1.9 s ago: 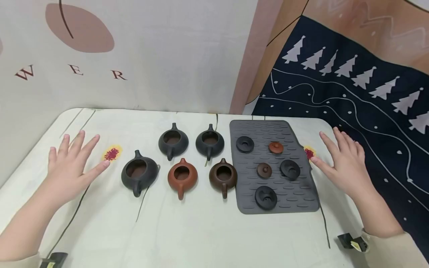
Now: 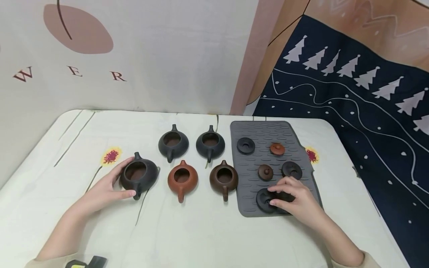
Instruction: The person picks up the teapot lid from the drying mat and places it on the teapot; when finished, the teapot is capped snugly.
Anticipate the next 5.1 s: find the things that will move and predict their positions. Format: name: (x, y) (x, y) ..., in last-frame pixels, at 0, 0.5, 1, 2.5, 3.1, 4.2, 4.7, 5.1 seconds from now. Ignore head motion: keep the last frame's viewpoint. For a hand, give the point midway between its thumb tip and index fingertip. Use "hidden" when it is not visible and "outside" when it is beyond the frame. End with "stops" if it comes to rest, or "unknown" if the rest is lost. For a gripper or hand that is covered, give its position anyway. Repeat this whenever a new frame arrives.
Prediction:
black teapot lid: (267, 200) (267, 200) (266, 199) (220, 177) (185, 170) (142, 166) (134, 167) (133, 169)
right hand: (264, 198) (262, 200) (262, 198) (215, 178) (180, 170) (135, 164) (127, 164) (124, 166)

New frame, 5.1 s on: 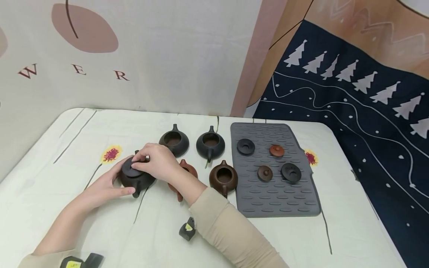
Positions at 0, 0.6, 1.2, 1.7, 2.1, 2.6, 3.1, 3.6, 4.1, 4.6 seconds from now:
right hand: (125, 164) (125, 167) (127, 165) (143, 169) (169, 170) (209, 169) (241, 165) (265, 153) (276, 149) (274, 147)

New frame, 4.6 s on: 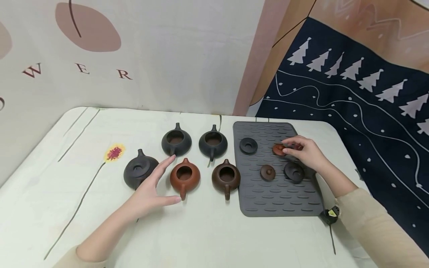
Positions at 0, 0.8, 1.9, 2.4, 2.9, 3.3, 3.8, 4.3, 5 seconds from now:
red clay teapot lid: (280, 150) (280, 150) (280, 147) (271, 147) (256, 152) (237, 159) (212, 165) (193, 170) (184, 172)
right hand: (277, 146) (275, 148) (275, 145) (267, 147) (252, 152) (233, 161) (207, 166) (187, 171) (176, 172)

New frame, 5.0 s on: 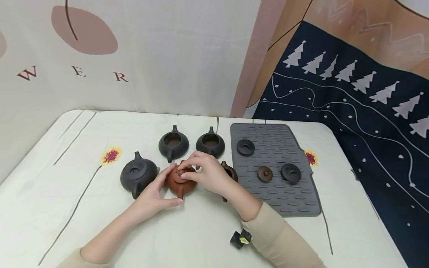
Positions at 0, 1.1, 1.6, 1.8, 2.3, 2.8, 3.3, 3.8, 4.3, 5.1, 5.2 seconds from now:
right hand: (173, 174) (180, 171) (205, 170) (218, 170) (243, 170) (259, 170) (262, 172) (259, 174) stops

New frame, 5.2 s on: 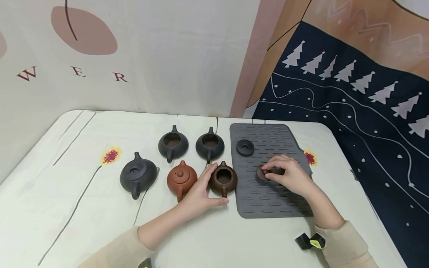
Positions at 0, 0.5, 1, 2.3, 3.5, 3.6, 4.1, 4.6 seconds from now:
brown teapot lid: (263, 173) (257, 170) (246, 168) (224, 174) stops
right hand: (258, 173) (251, 171) (240, 171) (216, 176) (228, 164) (230, 162) (239, 150) (244, 146)

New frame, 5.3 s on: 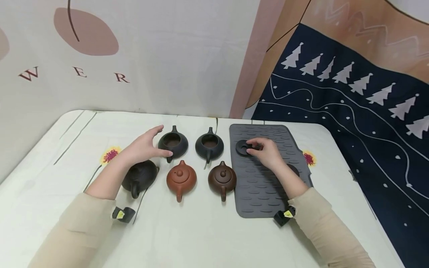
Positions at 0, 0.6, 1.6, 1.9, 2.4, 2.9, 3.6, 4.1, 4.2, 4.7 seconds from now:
black teapot lid: (244, 147) (244, 148) (231, 138) (221, 134) (200, 131) (185, 133) (175, 136) (171, 139) stops
right hand: (242, 146) (240, 147) (227, 138) (218, 134) (196, 130) (181, 132) (170, 134) (166, 135) stops

